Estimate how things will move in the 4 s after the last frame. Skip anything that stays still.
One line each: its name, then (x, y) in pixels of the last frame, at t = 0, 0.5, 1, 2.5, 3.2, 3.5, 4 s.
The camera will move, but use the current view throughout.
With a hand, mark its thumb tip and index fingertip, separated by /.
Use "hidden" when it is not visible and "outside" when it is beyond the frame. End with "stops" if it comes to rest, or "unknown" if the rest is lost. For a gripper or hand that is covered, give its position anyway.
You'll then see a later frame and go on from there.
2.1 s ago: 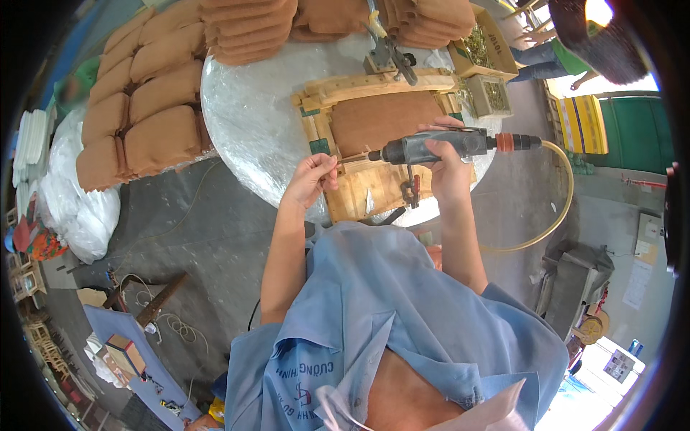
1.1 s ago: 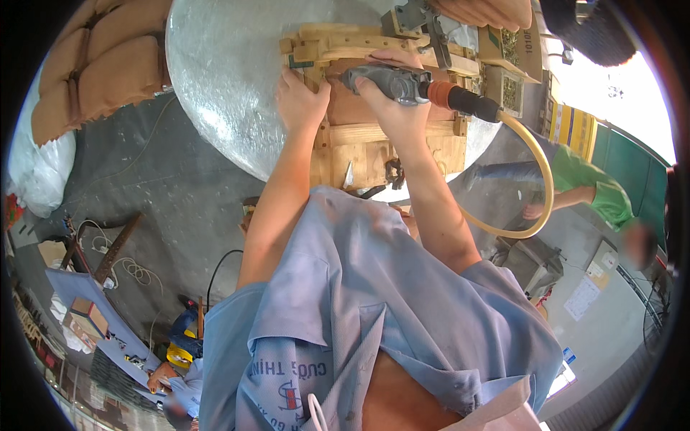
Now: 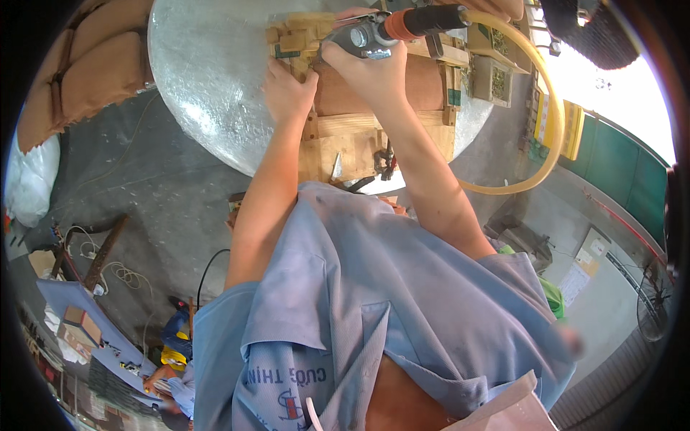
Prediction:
pneumatic screwdriver: (377, 32) (376, 29) (501, 176) hidden (477, 108) stops
wooden guide bar with holes: (323, 39) (323, 39) (323, 39) (323, 39) (323, 39) (519, 112) (245, 128)
toggle clamp with yellow handle: (411, 6) (411, 6) (411, 6) (381, 13) (436, 0) stops
toggle clamp with red handle: (385, 162) (385, 162) (385, 162) (385, 162) (405, 164) (406, 173) (442, 206)
left hand: (312, 73)/(269, 58) (313, 76)/(272, 57) (307, 72)/(271, 58) (294, 73)/(259, 68) (343, 63)/(307, 28) (398, 64)/(386, 37) (218, 131)/(202, 141)
right hand: (329, 46)/(341, 25) (328, 45)/(341, 23) (491, 174)/(487, 167) outside (382, 189)/(378, 199) (378, 217)/(372, 222) (390, 121)/(393, 112)

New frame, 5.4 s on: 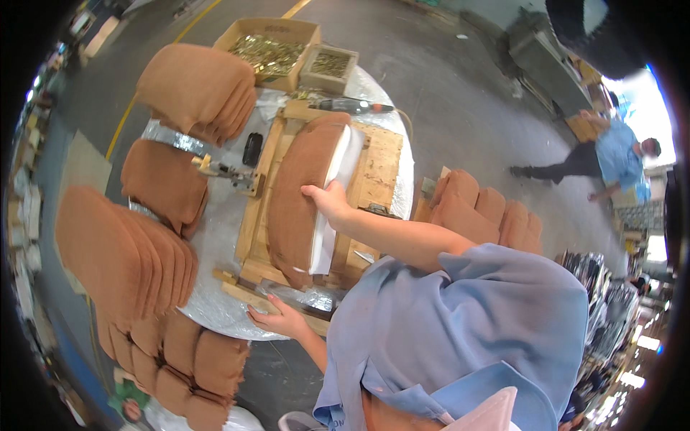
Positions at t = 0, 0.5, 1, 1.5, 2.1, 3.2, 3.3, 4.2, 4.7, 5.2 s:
brown upholstered cushion: (307, 196) (261, 192) (337, 246) (173, 44) (191, 66) stops
brown upholstered cushion: (97, 248) (97, 248) (97, 248) (97, 248) (97, 248) (109, 166) (139, 185) (359, 180) (348, 158) (310, 166)
left hand: (269, 296)/(249, 306) (249, 213)/(265, 187) (258, 177)/(279, 147) (283, 227)/(287, 216) (205, 223)/(211, 220) (159, 217)/(134, 227) (205, 253)/(173, 257) (305, 275)/(308, 254) (312, 244)/(303, 253) (317, 278)/(310, 275)
right hand: (306, 188)/(316, 187) (364, 283)/(351, 246) (432, 227)/(413, 225) (221, 45)/(218, 50) (361, 192)/(356, 198) (365, 167)/(348, 172) (348, 122)/(315, 131) (445, 130)/(404, 123) (390, 134)/(382, 130) (342, 141)/(333, 142)

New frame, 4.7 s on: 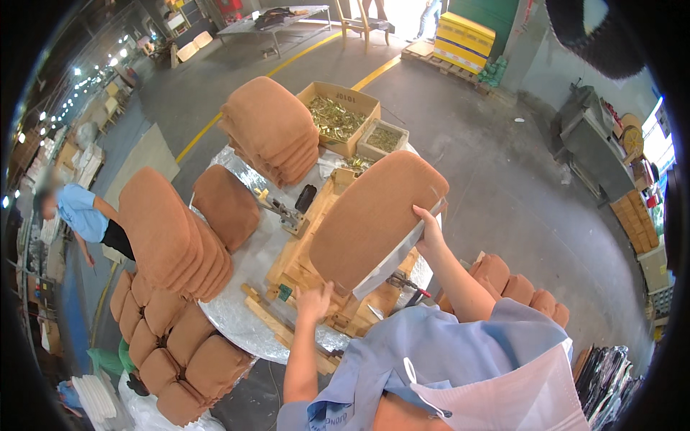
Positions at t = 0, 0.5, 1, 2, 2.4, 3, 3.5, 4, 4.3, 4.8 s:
brown upholstered cushion: (377, 221) (347, 222) (334, 244) (332, 244) (331, 242) (336, 246) (333, 250) (331, 245) stops
left hand: (334, 287)/(325, 295) (328, 317)/(324, 313) (332, 309)/(322, 306) (387, 200)/(360, 192) (343, 207)/(322, 206) (345, 218)/(327, 214) (316, 282)/(295, 297) (287, 275)/(274, 279) (305, 269)/(283, 267) (320, 261)/(300, 252)
right hand: (415, 207)/(413, 203) (377, 207)/(372, 207) (369, 226)/(366, 235) (357, 185)/(362, 185) (361, 182)/(367, 184) (369, 187)/(374, 190) (350, 187)/(347, 182) (333, 200)/(324, 185) (341, 205)/(331, 189) (370, 231)/(366, 215)

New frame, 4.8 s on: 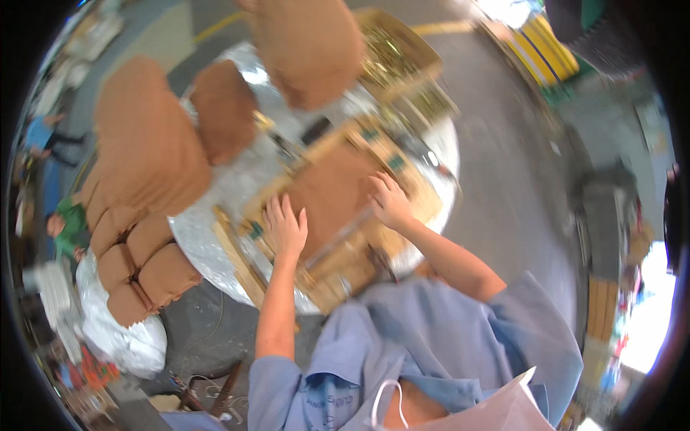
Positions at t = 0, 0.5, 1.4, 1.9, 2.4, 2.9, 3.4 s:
toggle clamp with red handle: (379, 260) (380, 259) (374, 263) (361, 251) (373, 257) stops
left hand: (305, 211)/(287, 193) (355, 246)/(349, 232) (358, 240)/(341, 208) (338, 235)/(330, 218) (276, 194)/(257, 185) (283, 194)/(269, 186) (259, 277)/(239, 282)
right hand: (373, 199)/(376, 180) (400, 287)/(404, 283) (383, 250)/(387, 246) (362, 234)/(366, 231) (369, 128)/(376, 124) (377, 135)/(388, 134) (391, 211)/(399, 195)

